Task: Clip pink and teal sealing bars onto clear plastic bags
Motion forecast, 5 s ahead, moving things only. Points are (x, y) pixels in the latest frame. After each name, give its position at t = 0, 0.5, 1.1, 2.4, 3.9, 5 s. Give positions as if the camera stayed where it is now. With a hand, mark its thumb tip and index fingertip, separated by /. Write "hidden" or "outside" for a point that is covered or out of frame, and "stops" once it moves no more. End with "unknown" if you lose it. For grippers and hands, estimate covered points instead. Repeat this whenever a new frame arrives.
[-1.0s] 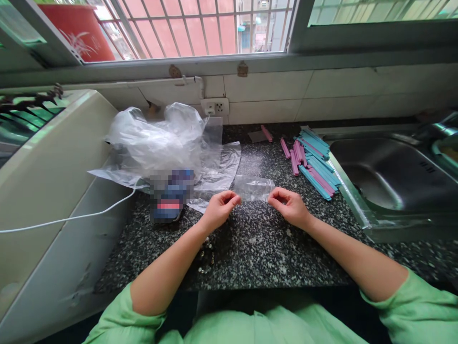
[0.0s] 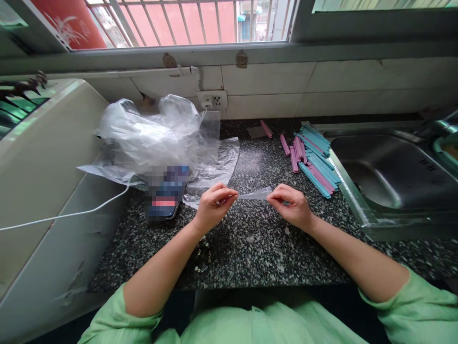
small clear plastic bag: (253, 194) (255, 194) (253, 195) (251, 212) (249, 217) (248, 218)
left hand: (237, 197)/(239, 195) (239, 202)/(242, 202) (232, 186)/(235, 195) (242, 198)/(241, 204) (246, 201)/(241, 202) (247, 202)/(239, 204)
right hand: (270, 199)/(269, 203) (270, 197)/(270, 199) (274, 207)/(265, 209) (268, 203)/(269, 206) (264, 203)/(266, 207) (261, 204)/(263, 206)

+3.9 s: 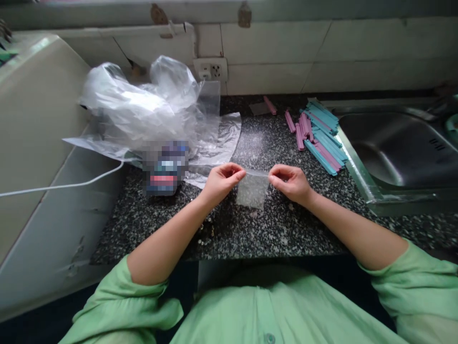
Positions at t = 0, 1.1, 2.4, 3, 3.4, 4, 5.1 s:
small clear plastic bag: (253, 189) (251, 190) (252, 193) (253, 193) (256, 195) (256, 197) (262, 185)
left hand: (250, 171)/(244, 175) (251, 172)/(242, 176) (254, 177)/(249, 181) (251, 175)/(247, 178) (251, 177)/(249, 180) (253, 178)/(252, 181) (255, 184)/(252, 190)

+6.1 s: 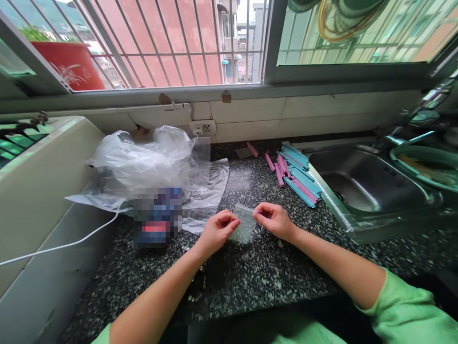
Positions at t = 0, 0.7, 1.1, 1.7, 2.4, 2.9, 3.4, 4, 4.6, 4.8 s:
small clear plastic bag: (243, 224) (236, 224) (231, 224) (231, 225) (230, 228) (233, 230) (235, 227) (235, 228) (235, 228) (232, 221)
pink sealing bar: (270, 161) (269, 160) (260, 165) (248, 203) (238, 213) stops
left hand: (243, 222)/(239, 228) (236, 217)/(239, 216) (230, 210)/(234, 217) (231, 213)/(232, 218) (229, 210)/(228, 220) (234, 213)/(229, 223) (239, 223)/(236, 220) (229, 228)/(237, 223) (233, 222)/(234, 220) (227, 218)/(229, 217)
right hand: (252, 215)/(255, 219) (268, 163)/(272, 161) (266, 171)/(268, 170) (262, 208)/(253, 202) (252, 222)/(251, 209) (253, 223)/(252, 219) stops

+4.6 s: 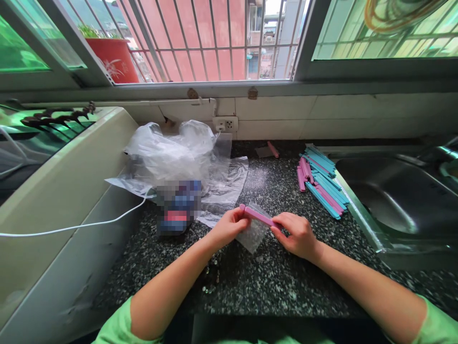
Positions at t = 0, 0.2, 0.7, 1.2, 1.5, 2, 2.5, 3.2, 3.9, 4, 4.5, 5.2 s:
small clear plastic bag: (253, 228) (250, 221) (249, 222) (250, 223) (251, 222) (251, 223) (252, 221) (249, 218) (247, 218) (247, 218) (248, 218) (252, 222)
pink sealing bar: (259, 216) (259, 215) (257, 216) (258, 215) (258, 214) (258, 214) (258, 213) (261, 210) (278, 212) stops
left hand: (251, 223)/(252, 220) (245, 217)/(247, 217) (245, 207)/(245, 220) (244, 207)/(246, 219) (245, 207)/(247, 218) (247, 207)/(248, 216) (246, 206)/(248, 215) (244, 203)/(244, 211) (238, 201)/(237, 208) (239, 201)/(238, 208) (242, 203)/(243, 212) (252, 211)/(251, 217)
right hand: (273, 226)/(271, 225) (273, 225)/(272, 225) (272, 225)/(271, 221) (274, 221)/(270, 219) (274, 220)/(270, 218) (276, 219)/(271, 217) (276, 218)/(271, 215) (280, 214)/(277, 212) (281, 215)/(282, 212) (281, 215)/(281, 212) (277, 216)/(275, 213) (275, 215)/(275, 214)

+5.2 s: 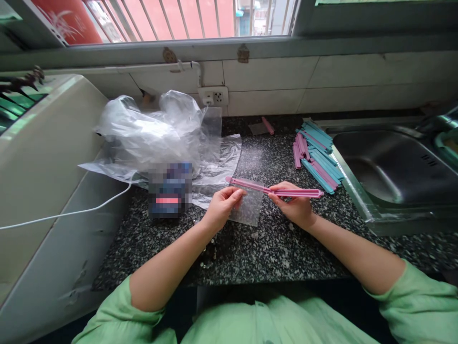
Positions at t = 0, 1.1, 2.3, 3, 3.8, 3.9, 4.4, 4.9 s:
small clear plastic bag: (246, 203) (248, 202) (247, 202) (249, 205) (249, 204) (249, 204) (248, 206) (249, 212)
pink sealing bar: (269, 190) (267, 193) (251, 193) (249, 194) (248, 194) (248, 194) (250, 194) (254, 197)
left hand: (245, 192)/(245, 197) (244, 192)/(241, 196) (245, 194)/(243, 196) (250, 198)/(247, 201) (252, 200)/(248, 201) (252, 200)/(249, 201) (246, 193)/(241, 198) (249, 196)/(243, 203)
right hand: (269, 194)/(269, 193) (272, 197)/(272, 195) (272, 197)/(270, 191) (270, 200)/(263, 196) (270, 201)/(265, 199) (269, 201)/(265, 199) (269, 200)/(264, 198) (264, 205)/(263, 200)

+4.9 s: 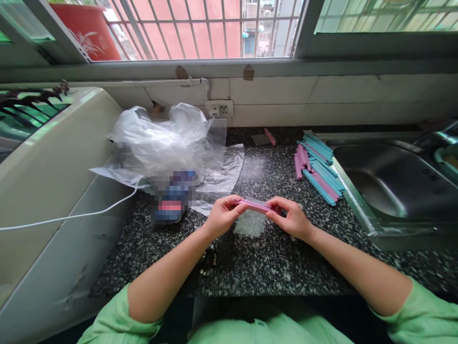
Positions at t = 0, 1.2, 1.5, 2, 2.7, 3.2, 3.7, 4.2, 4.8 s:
small clear plastic bag: (250, 220) (252, 216) (251, 211) (246, 209) (264, 146) (261, 136) stops
pink sealing bar: (255, 205) (253, 203) (253, 199) (250, 197) (274, 142) (270, 136) stops
left hand: (252, 204)/(245, 211) (251, 206)/(247, 209) (245, 199)/(242, 202) (245, 194)/(241, 198) (259, 155)/(255, 145) (266, 145)/(267, 142) (264, 151)/(261, 143) (257, 171)/(261, 165) (226, 185)/(228, 179)
right hand: (265, 213)/(265, 208) (266, 212)/(266, 212) (261, 217)/(263, 219) (266, 206)/(265, 202) (278, 153)/(278, 154) (277, 141)/(279, 143) (274, 146)/(275, 145) (267, 160)/(266, 159) (222, 148)/(222, 149)

